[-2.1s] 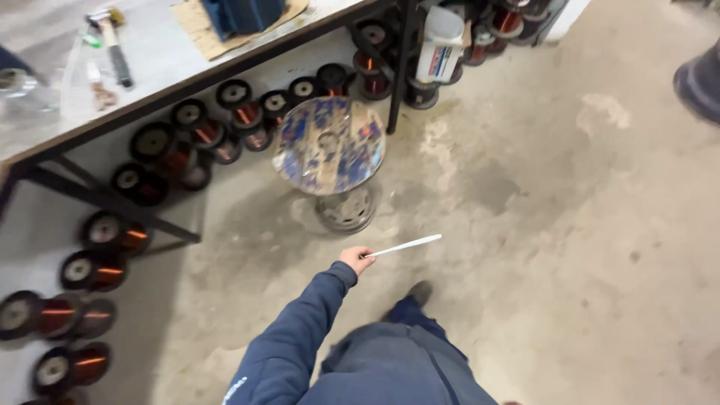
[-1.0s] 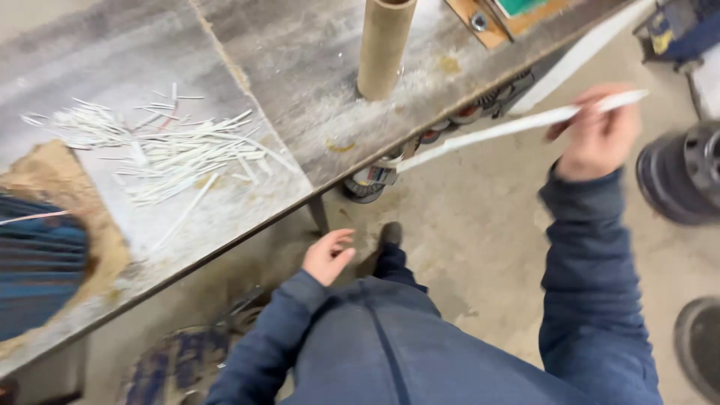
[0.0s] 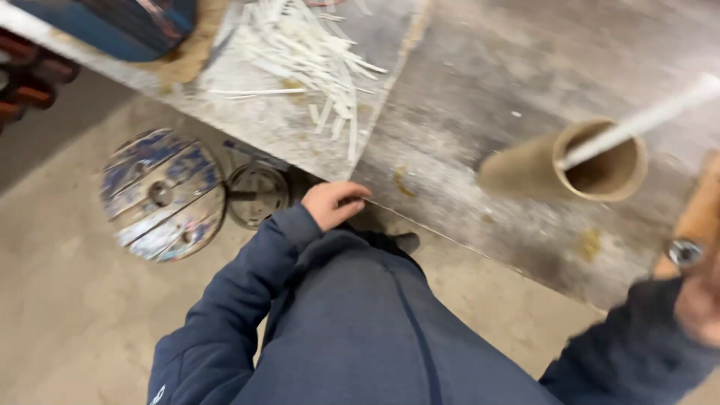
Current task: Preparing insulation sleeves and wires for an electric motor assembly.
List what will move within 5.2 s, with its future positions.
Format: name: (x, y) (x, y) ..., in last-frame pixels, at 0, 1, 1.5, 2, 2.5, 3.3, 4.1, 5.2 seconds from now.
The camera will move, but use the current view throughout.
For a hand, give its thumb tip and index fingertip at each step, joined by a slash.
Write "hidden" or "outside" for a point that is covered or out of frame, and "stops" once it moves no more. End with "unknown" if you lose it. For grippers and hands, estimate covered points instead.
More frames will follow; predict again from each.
long curved white insulation sleeve: (353, 118) (352, 56) (344, 93) (392, 83) (632, 207) hidden hidden hidden
shorter white insulation sleeve: (259, 92) (277, 67) (342, 88) (370, 107) (677, 258) hidden hidden hidden
copper wire needle with white string: hidden outside outside outside outside outside outside (330, 6)
left hand: (358, 204)/(363, 191) (253, 72)/(254, 63) (337, 114)/(350, 107) (353, 132)/(378, 125) (337, 158)/(353, 159) (297, 50)/(303, 41) (317, 2)/outside (313, 4)/(320, 6)

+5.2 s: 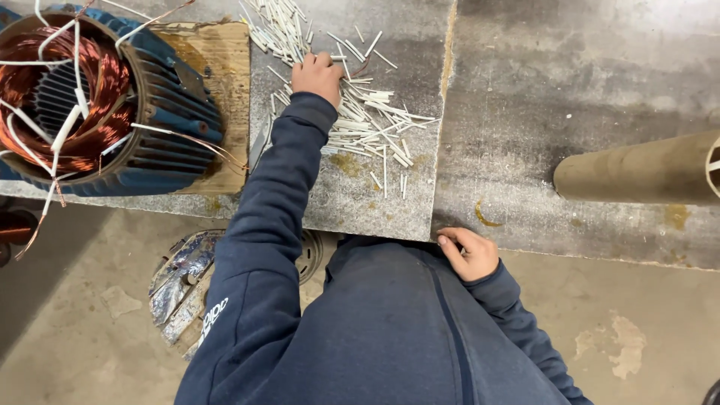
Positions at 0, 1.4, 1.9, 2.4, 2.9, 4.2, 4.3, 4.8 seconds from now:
copper wire needle with white string: (356, 74) (352, 104) (424, 230) (437, 201) (486, 255) outside outside outside
left hand: (334, 76)/(341, 75) (267, 127)/(276, 130) (361, 215)/(366, 220) (358, 194)/(390, 201) (423, 211)/(447, 241) outside outside outside
right hand: (442, 238)/(442, 230) (416, 235)/(413, 225) (422, 217)/(409, 198) (450, 229)/(440, 237) (396, 278)/(395, 265) (701, 399)/(663, 393) outside outside

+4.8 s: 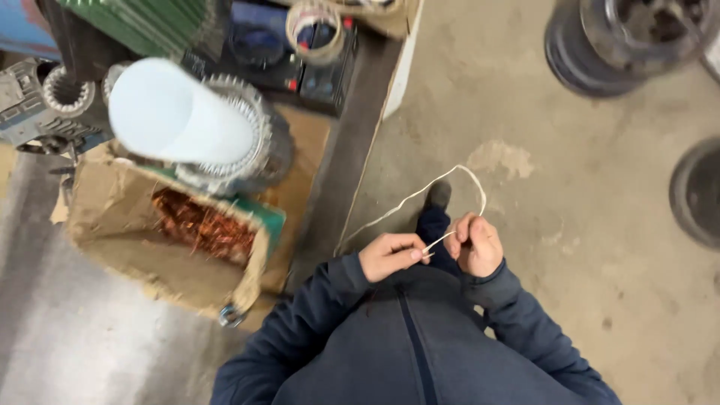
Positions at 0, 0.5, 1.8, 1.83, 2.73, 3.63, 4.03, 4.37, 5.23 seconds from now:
copper wire needle with white string: (461, 202) (464, 85) hidden hidden (387, 125) (396, 107) (395, 110) (415, 195) (404, 258)
red-handled needle-nose pliers: hidden hidden hidden hidden hidden outside outside (468, 77) (429, 196)
left hand: (419, 255)/(423, 260) (437, 131)/(441, 139) unknown
right hand: (479, 226)/(461, 241) (511, 0)/(505, 28) outside outside outside outside outside (476, 37)/(457, 83) (439, 188)/(430, 196)

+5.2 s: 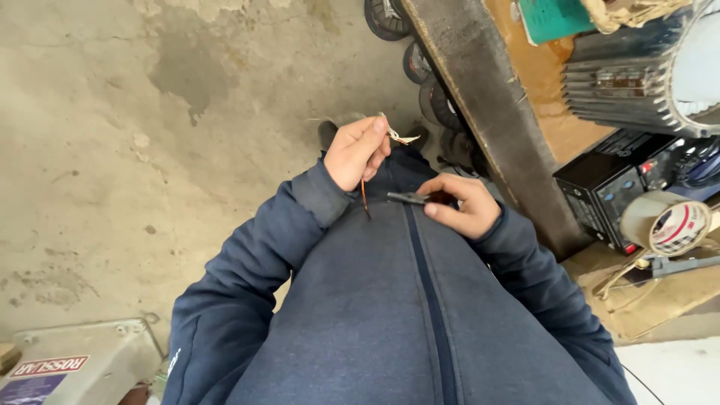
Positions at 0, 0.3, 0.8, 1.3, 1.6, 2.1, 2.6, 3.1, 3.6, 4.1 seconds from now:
copper wire needle with white string: (391, 135) (431, 143) (448, 160) (450, 142) (453, 142) (443, 133) (427, 164) (436, 163) (433, 186) (429, 200)
red-handled needle-nose pliers: (428, 199) (526, 183) (496, 155) (494, 128) (498, 128) (460, 118) (488, 137) (471, 142) (468, 153) (465, 173)
left hand: (378, 119)/(384, 151) (423, 146)/(424, 143) (439, 141)/(435, 169) (449, 162)/(456, 128) (455, 146)/(456, 130) (453, 130)/(453, 121) (436, 134)/(434, 142) (436, 134)/(439, 154) (445, 150)/(440, 174) (446, 167)/(434, 189)
right hand: (431, 215)/(425, 199) (519, 197)/(501, 189) (466, 171)/(460, 164) (470, 138)/(460, 143) (468, 134)/(462, 134) (451, 132)/(436, 141) (465, 142)/(464, 136) (475, 126)/(474, 103) (469, 113)/(465, 107) (457, 131)/(455, 124)

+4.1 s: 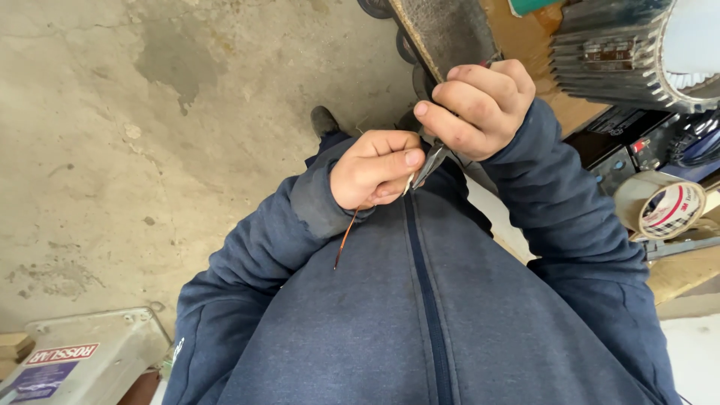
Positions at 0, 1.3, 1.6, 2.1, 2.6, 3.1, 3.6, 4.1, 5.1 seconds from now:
copper wire needle with white string: (398, 187) (380, 151) (374, 138) (364, 117) (386, 171) (391, 183) (379, 143) (369, 107) (388, 122)
red-handled needle-nose pliers: (434, 158) (405, 132) (407, 115) (398, 107) (421, 144) (418, 158) (394, 113) (408, 104) (408, 116)
left hand: (415, 151)/(404, 175) (377, 131)/(380, 145) (394, 108)/(381, 107) (368, 100)/(364, 110) (392, 139)/(389, 164) (398, 149)/(393, 174) (382, 99)/(371, 94) (373, 95)/(367, 103) (392, 122)/(394, 124)
right hand: (426, 113)/(421, 106) (385, 121)/(401, 120) (388, 120)/(390, 126) (385, 117)/(383, 111) (406, 102)/(408, 92) (397, 123)/(401, 108) (378, 117)/(374, 120) (394, 119)/(387, 108) (395, 117)/(401, 106)

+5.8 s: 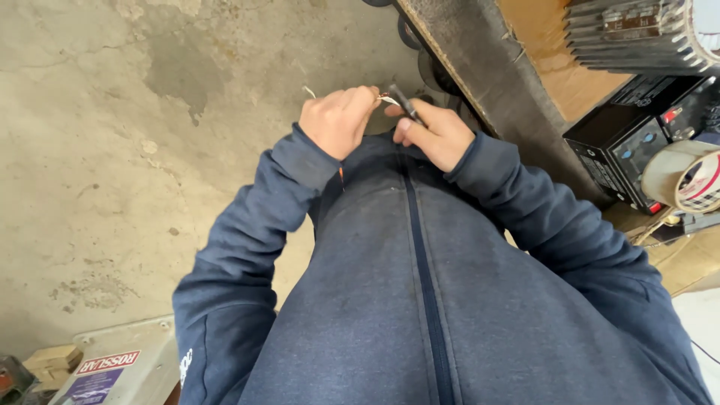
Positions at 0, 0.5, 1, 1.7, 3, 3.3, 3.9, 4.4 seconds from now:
copper wire needle with white string: (378, 99) (388, 124) (394, 139) (378, 95) (398, 114) (398, 115) (390, 89) (375, 92)
red-handled needle-nose pliers: (405, 105) (424, 112) (422, 125) (394, 112) (419, 106) (417, 108) (405, 104) (407, 107)
left hand: (370, 105)/(372, 95) (384, 124)/(391, 136) (393, 135)/(403, 150) (362, 111)/(368, 94) (397, 115)/(406, 129) (398, 116)/(405, 129) (385, 102)/(379, 101) (375, 101)/(364, 103)
right hand: (402, 123)/(389, 116) (427, 104)/(419, 69) (422, 104)/(410, 82) (391, 119)/(381, 132) (415, 104)/(410, 77) (416, 103)/(409, 77) (396, 115)/(402, 115) (407, 121)/(405, 122)

